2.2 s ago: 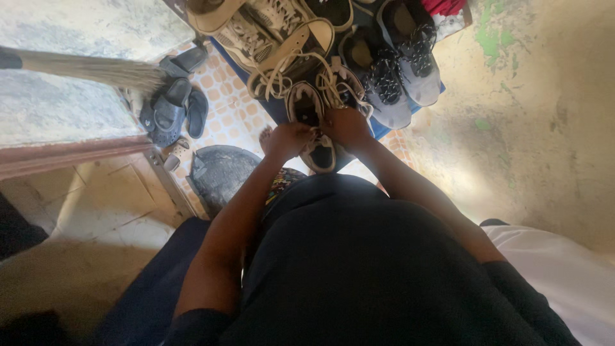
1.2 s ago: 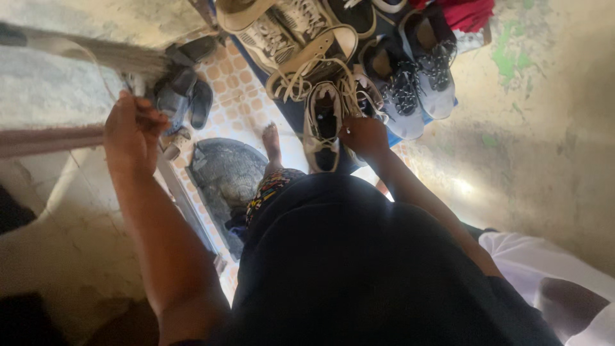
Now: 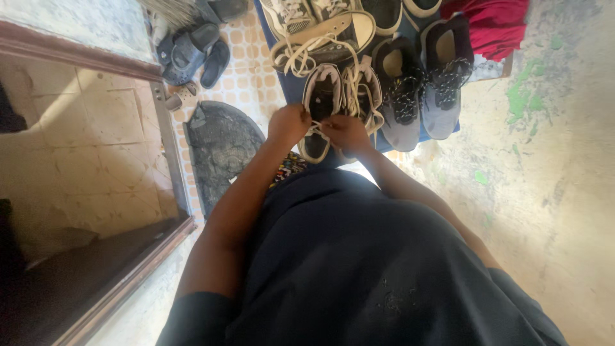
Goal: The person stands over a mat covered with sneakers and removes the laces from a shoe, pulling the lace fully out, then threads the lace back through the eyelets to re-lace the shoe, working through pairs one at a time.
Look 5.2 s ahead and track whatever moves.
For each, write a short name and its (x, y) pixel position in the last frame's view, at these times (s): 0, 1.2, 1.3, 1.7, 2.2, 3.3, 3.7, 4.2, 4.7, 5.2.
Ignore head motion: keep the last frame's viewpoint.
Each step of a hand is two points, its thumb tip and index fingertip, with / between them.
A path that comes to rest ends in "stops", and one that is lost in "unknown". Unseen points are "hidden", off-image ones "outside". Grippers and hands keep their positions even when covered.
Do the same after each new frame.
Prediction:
black and white sneaker with pinkish collar: (320, 111) (307, 110) (303, 109) (288, 106) (267, 110) (278, 114) (279, 111) (286, 107) stops
off-white flat shoelace: (317, 127) (332, 105) (338, 101) (350, 102) (338, 98) (287, 131) (277, 125) (274, 124) (271, 115) (187, 135)
left hand: (309, 114)/(302, 115) (295, 112)/(290, 115) (290, 111)/(286, 112) (275, 109)/(273, 110) (271, 121)/(274, 111) (272, 119)/(278, 122) (253, 113)/(260, 118) (271, 117)/(269, 109) (243, 113)/(245, 110) (82, 143)/(85, 140)
right hand: (325, 129)/(325, 129) (403, 99)/(387, 111) (412, 95)/(395, 109) (496, 46)/(459, 37) (436, 31)/(414, 36) (306, 113)/(294, 113) (311, 114)/(298, 111) (315, 113)/(304, 110) stops

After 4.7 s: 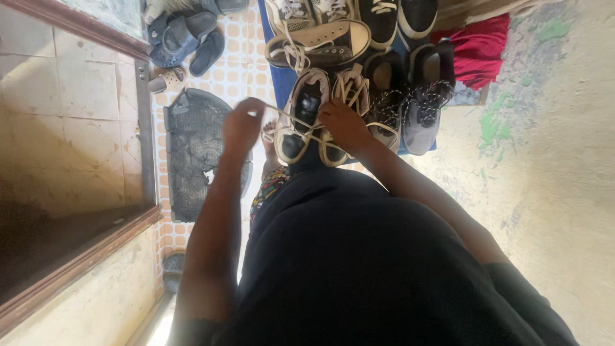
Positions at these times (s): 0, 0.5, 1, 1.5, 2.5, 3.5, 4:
black and white sneaker with pinkish collar: (302, 115) (303, 113) (307, 110) (307, 104) (307, 102) (304, 96) (310, 94)
off-white flat shoelace: (286, 117) (200, 129) (234, 118) (295, 119) (305, 120) (323, 109) (323, 117)
left hand: (258, 112)/(260, 108) (87, 127)/(90, 123) (197, 112)/(205, 107) (278, 112)/(273, 94) (292, 99)/(286, 98) (299, 99)/(289, 95) (307, 121)/(311, 113)
right hand: (332, 126)/(321, 118) (334, 126)/(323, 120) (313, 127)/(311, 120) (309, 120)/(314, 108) (312, 117)/(317, 103) (350, 84)/(346, 78) (334, 122)/(333, 113)

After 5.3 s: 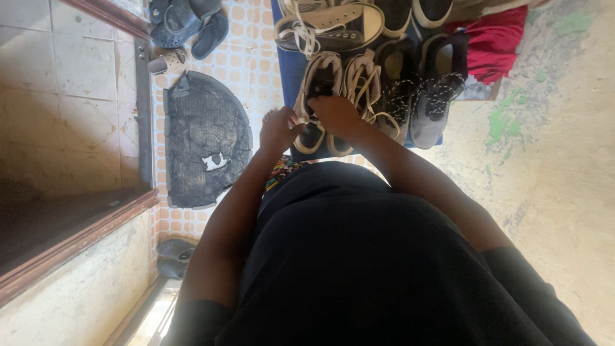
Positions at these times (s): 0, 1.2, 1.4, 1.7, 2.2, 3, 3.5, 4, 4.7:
black and white sneaker with pinkish collar: (316, 101) (315, 102) (318, 103) (319, 103) (323, 105) (331, 106) (332, 106) (358, 119) (439, 158)
off-white flat shoelace: (307, 122) (315, 122) (315, 123) (323, 125) (339, 129) (331, 123) (352, 121) (376, 125) (402, 135)
left hand: (303, 128)/(295, 120) (307, 127)/(292, 121) (309, 128)/(292, 122) (308, 124)/(295, 119) (312, 128)/(294, 123) (317, 124)/(298, 119) (317, 124)/(303, 114) (330, 125)/(325, 124) (417, 137)/(414, 130)
right hand: (318, 112)/(314, 106) (321, 124)/(321, 117) (315, 125)/(322, 123) (338, 125)/(337, 125) (363, 132)/(367, 124) (345, 124)/(346, 122) (391, 135)/(387, 133) (409, 140)/(418, 132) (374, 181)/(384, 161)

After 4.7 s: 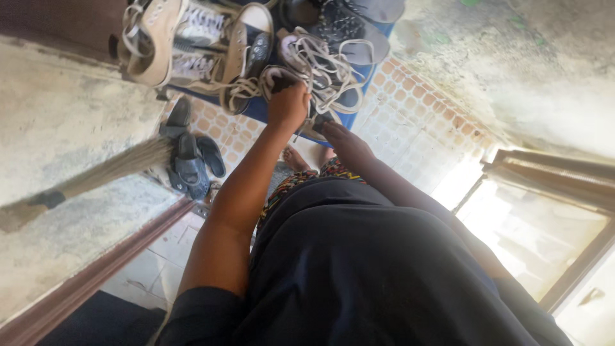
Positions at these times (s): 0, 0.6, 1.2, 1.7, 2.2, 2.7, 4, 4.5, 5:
black and white sneaker with pinkish collar: (299, 104) (306, 114) (294, 101) (291, 102) (293, 93) (293, 93) (289, 110) stops
off-white flat shoelace: (314, 101) (305, 81) (305, 100) (318, 97) (328, 89) outside (279, 84) (292, 95) (294, 97)
left hand: (309, 94)/(303, 94) (298, 37)/(298, 44) (290, 122)/(290, 115) (292, 120)/(293, 123) (304, 89)/(282, 47) (183, 1)/(205, 11) (300, 123)/(299, 120) (296, 127)/(295, 122) (304, 122)/(292, 114)
right hand: (339, 147)/(323, 131) (325, 140)/(319, 130) (303, 103)/(305, 106) (336, 71)/(345, 68) (294, 76)/(299, 69) (318, 7)/(325, 5) (317, 140)/(316, 124) (317, 124)/(316, 117) (316, 123)/(317, 118)

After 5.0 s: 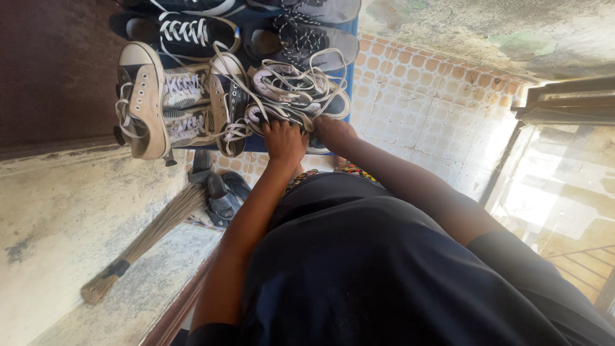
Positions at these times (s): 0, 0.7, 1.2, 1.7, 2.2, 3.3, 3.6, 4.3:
off-white flat shoelace: (291, 115) (299, 129) (302, 120) (302, 125) (298, 137) (300, 131) (279, 151) (305, 123)
left hand: (308, 135)/(294, 132) (305, 152)/(297, 149) (300, 121)/(299, 123) (303, 109)/(298, 109) (316, 122)/(302, 125) (297, 139)/(293, 135) (245, 187)/(242, 183) (311, 128)/(302, 129)
right hand: (320, 131)/(320, 125) (313, 138)/(308, 128) (307, 137)/(302, 133) (300, 153)/(301, 151) (307, 158)/(304, 156) (314, 121)/(318, 118) stops

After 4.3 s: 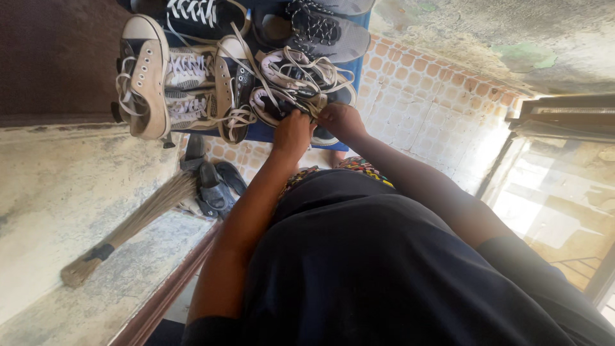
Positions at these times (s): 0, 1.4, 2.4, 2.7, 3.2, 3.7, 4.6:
off-white flat shoelace: (309, 120) (194, 172) (309, 130) (315, 125) (321, 115) (308, 111) (308, 109)
left hand: (314, 126)/(305, 127) (104, 197)/(114, 199) (306, 140)/(304, 127) (310, 139)/(304, 130) (314, 125)/(313, 119) (317, 126)/(313, 125) (315, 121)/(312, 119)
right hand: (319, 122)/(322, 118) (324, 118)/(325, 113) (320, 125)/(320, 121) (321, 117)/(322, 113) (328, 132)/(335, 110) (328, 148)/(331, 114) (328, 148)/(331, 113)

